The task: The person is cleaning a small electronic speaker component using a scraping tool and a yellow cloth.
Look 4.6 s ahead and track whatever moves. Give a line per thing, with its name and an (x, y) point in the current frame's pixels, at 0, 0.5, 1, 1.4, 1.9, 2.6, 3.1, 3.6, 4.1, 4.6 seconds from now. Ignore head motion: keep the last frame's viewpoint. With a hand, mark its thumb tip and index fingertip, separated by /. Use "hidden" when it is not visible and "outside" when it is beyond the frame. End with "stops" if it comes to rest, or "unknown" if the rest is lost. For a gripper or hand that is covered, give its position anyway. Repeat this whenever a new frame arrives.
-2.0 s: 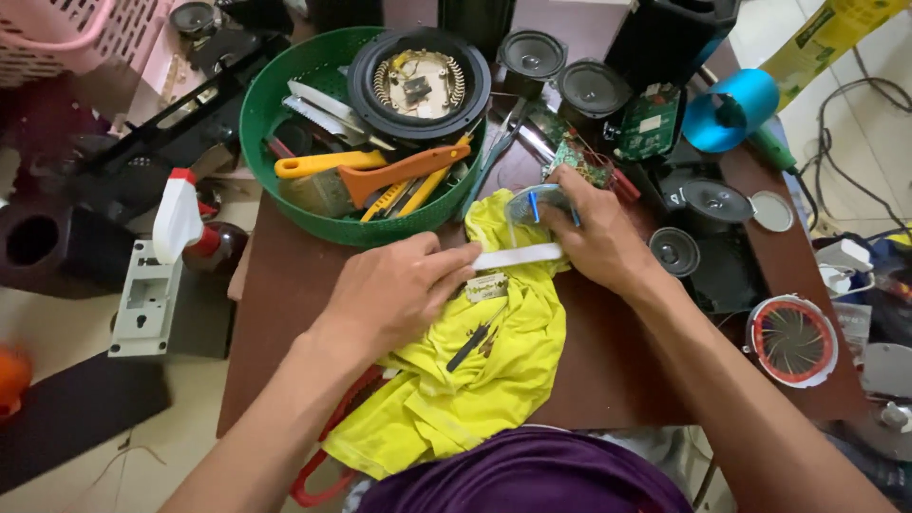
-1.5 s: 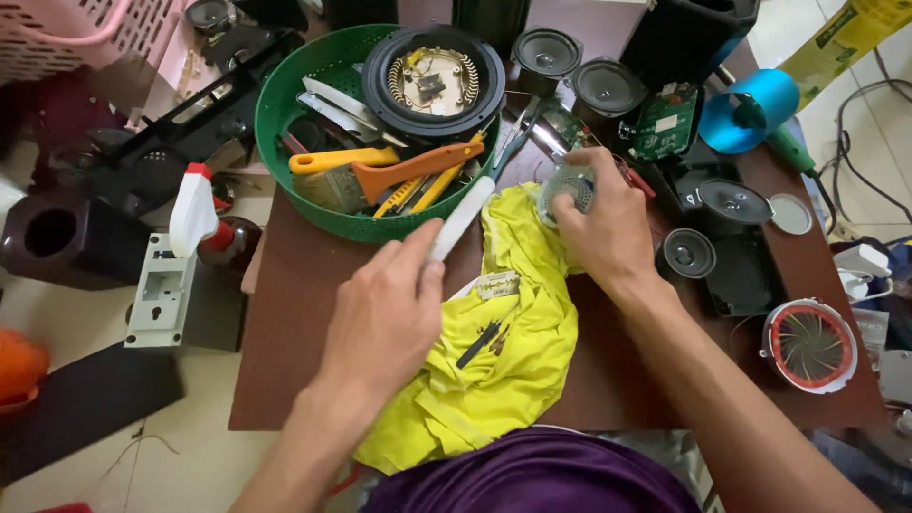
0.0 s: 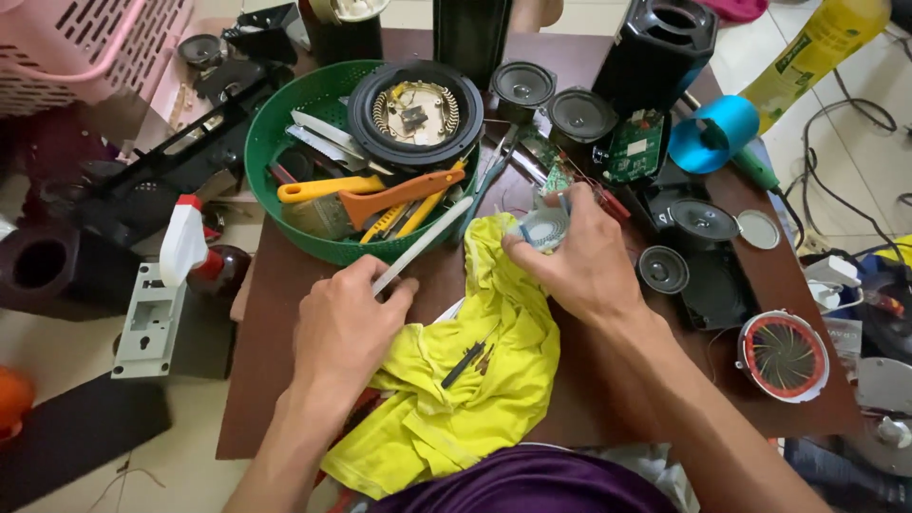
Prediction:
flat metal file: (423, 244) (481, 232) (495, 231) (499, 247) (482, 220) (488, 243) (483, 246) (481, 231) (484, 241) (484, 248)
yellow cloth: (467, 373) (495, 373) (511, 375) stops
left hand: (410, 286)/(394, 288) (460, 279)/(458, 251) (492, 291)/(485, 237) (496, 314)/(487, 261) (484, 282)/(477, 240) (484, 309)/(477, 267) (475, 307)/(468, 267) (479, 289)/(468, 250) (478, 303)/(470, 263) (476, 312)/(467, 272)
right hand: (505, 248)/(546, 206) (516, 255)/(551, 201) (512, 227)/(538, 205) (520, 227)/(541, 215) (520, 239)/(540, 224) (513, 233)/(543, 220) stops

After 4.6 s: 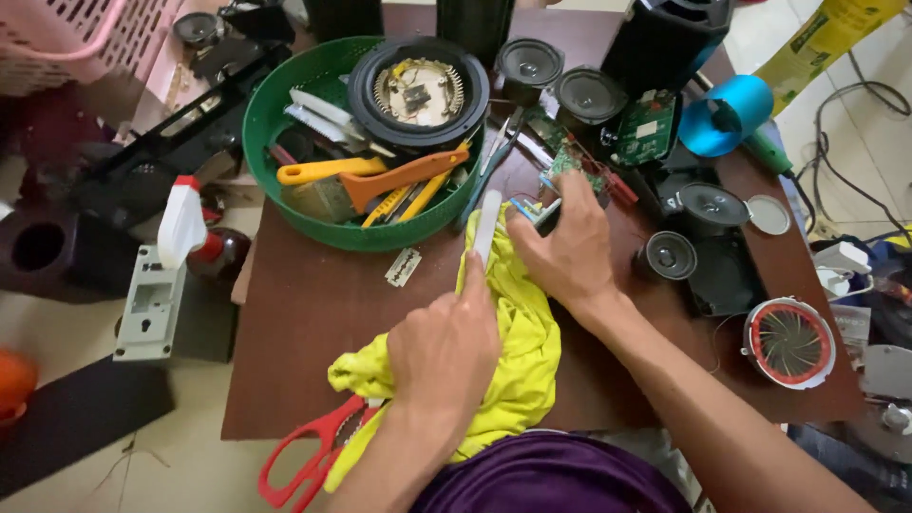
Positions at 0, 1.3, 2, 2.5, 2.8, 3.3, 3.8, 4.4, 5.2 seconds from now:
flat metal file: (486, 231) (493, 233) (507, 227) (512, 206) (509, 212) (510, 212) (507, 226) (497, 209) (504, 213)
left hand: (477, 295)/(469, 256) (488, 292)/(478, 256) (496, 284)/(493, 245) (505, 264)/(499, 227) (497, 276)/(489, 230) (500, 277)/(494, 223) (499, 279)/(496, 230) (489, 267)/(491, 220) (488, 266)/(495, 223)
right hand: (513, 215)/(548, 205) (541, 201)/(545, 219) (552, 191)/(548, 213) (554, 191)/(558, 222) (551, 190)/(558, 219) (551, 191)/(548, 208) (530, 194)/(534, 183) (502, 234)/(541, 224) (505, 244)/(543, 218)

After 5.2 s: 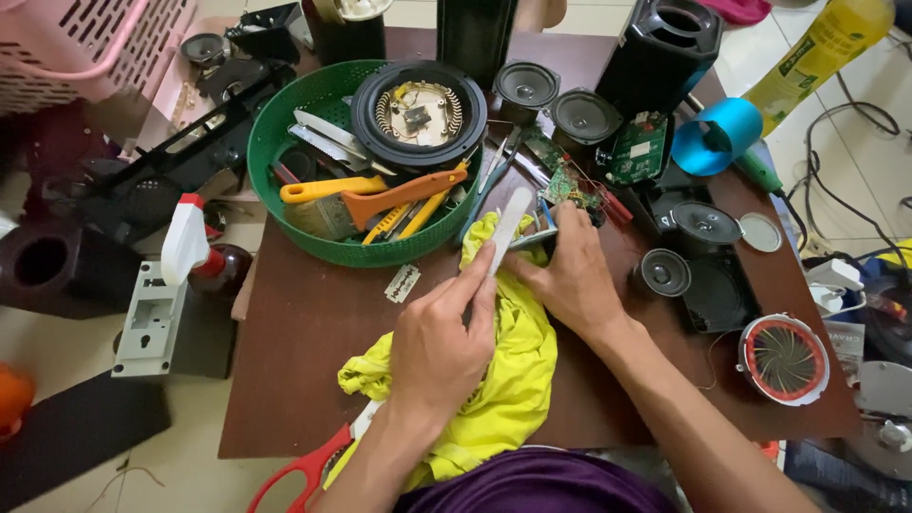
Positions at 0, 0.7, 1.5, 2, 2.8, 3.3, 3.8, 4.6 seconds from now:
flat metal file: (504, 232) (511, 220) (520, 219) (520, 213) (492, 209) (487, 211) (510, 220) (511, 208)
left hand: (489, 285)/(496, 242) (489, 274)/(498, 224) (513, 274)/(503, 227) (520, 272)/(513, 225) (492, 251)/(483, 215) (490, 258)/(481, 216) (514, 274)/(503, 235) (512, 257)/(500, 218)
right hand: (506, 261)/(543, 236) (511, 264)/(548, 214) (512, 270)/(540, 204) (519, 259)/(539, 202) (506, 261)/(545, 204) (498, 240)/(547, 202) (514, 258)/(543, 205) (519, 247)/(541, 204)

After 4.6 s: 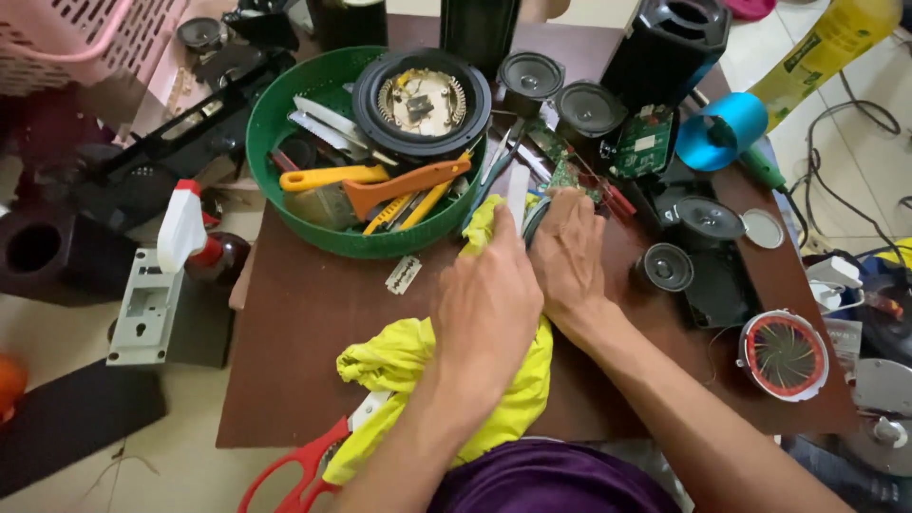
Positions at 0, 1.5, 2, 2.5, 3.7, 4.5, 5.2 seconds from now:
flat metal file: (517, 200) (518, 192) (512, 188) (516, 206) (468, 285) stops
yellow utility knives: (406, 209) (406, 209) (406, 209) (406, 209) (438, 188) (438, 187) (452, 200)
left hand: (519, 248)/(506, 209) (510, 265)/(501, 205) (506, 248)/(494, 197) (509, 278)/(499, 228) (419, 202)/(401, 197) (416, 210)/(396, 190) (439, 203)/(458, 201)
right hand: (523, 239)/(546, 196) (514, 239)/(545, 197) (512, 242)/(544, 197) (504, 248)/(547, 194) (505, 217)/(557, 187) stops

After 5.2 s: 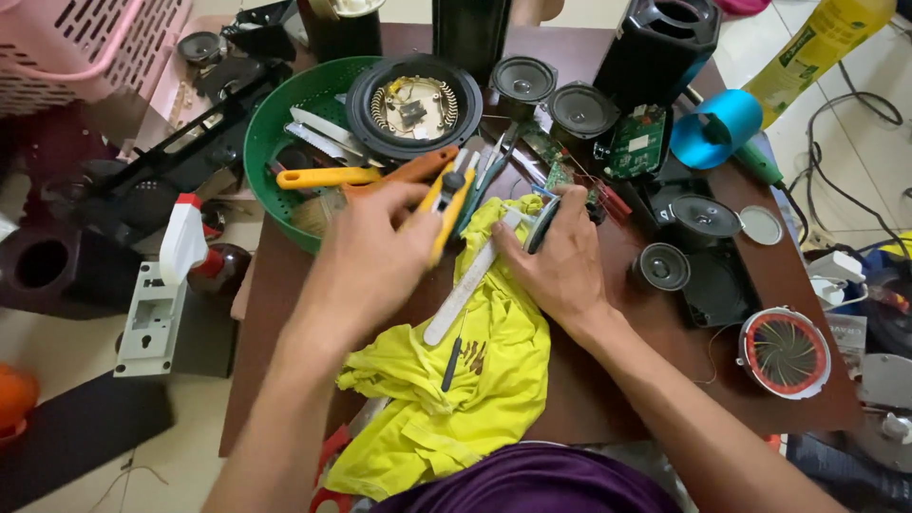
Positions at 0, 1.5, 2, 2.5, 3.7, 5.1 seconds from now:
small grey speaker component: (539, 224) (533, 227) (530, 225) (532, 225) (533, 228) (527, 238)
yellow utility knives: (442, 208) (421, 298) (421, 297) (421, 296) (423, 296) (417, 307)
left hand: (429, 211)/(449, 208) (502, 251)/(483, 267) (502, 248)/(479, 265) (503, 247)/(481, 264) (505, 251)/(483, 261) (495, 256)/(487, 269)
right hand: (496, 223)/(543, 202) (547, 232)/(529, 243) (547, 234)/(531, 246) (546, 229)/(534, 244) (542, 231)/(525, 243) (511, 240)/(520, 235)

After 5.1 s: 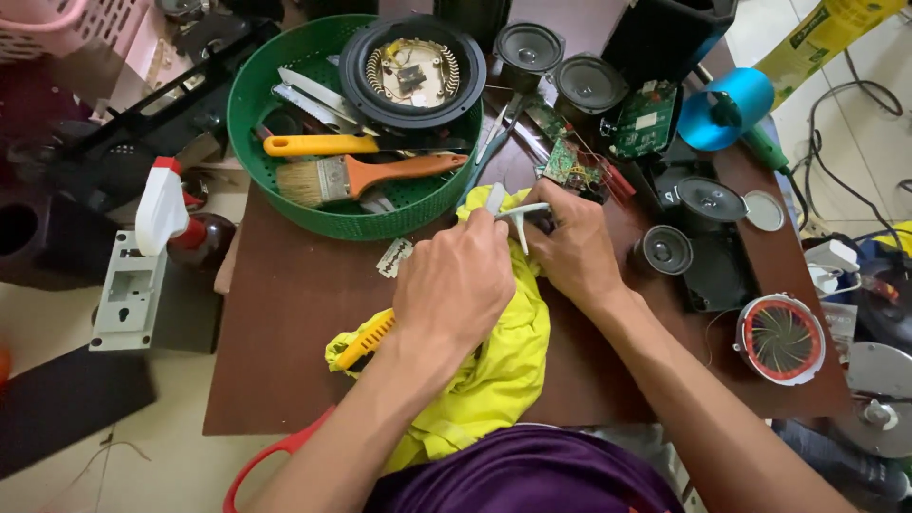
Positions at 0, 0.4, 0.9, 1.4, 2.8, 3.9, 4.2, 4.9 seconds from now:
small grey speaker component: (529, 217) (529, 216) (531, 213) (528, 215) (529, 208) (533, 198) (534, 197) (530, 209)
razor blade: (393, 258) (393, 258) (393, 258) (393, 258) (393, 258) (393, 258) (397, 254) (496, 215)
left hand: (498, 233)/(487, 247) (502, 227)/(490, 244) (505, 223)/(491, 242) (501, 224)/(489, 241) (509, 222)/(492, 234) (380, 256)/(375, 251) (393, 276)/(363, 271) (493, 233)/(475, 190)
right hand: (512, 218)/(523, 212) (512, 217)/(523, 211) (515, 218)/(527, 212) (514, 219)/(526, 212) (515, 212)/(530, 210) (534, 197)/(523, 187) (537, 196)/(525, 187) (524, 207)/(508, 193)

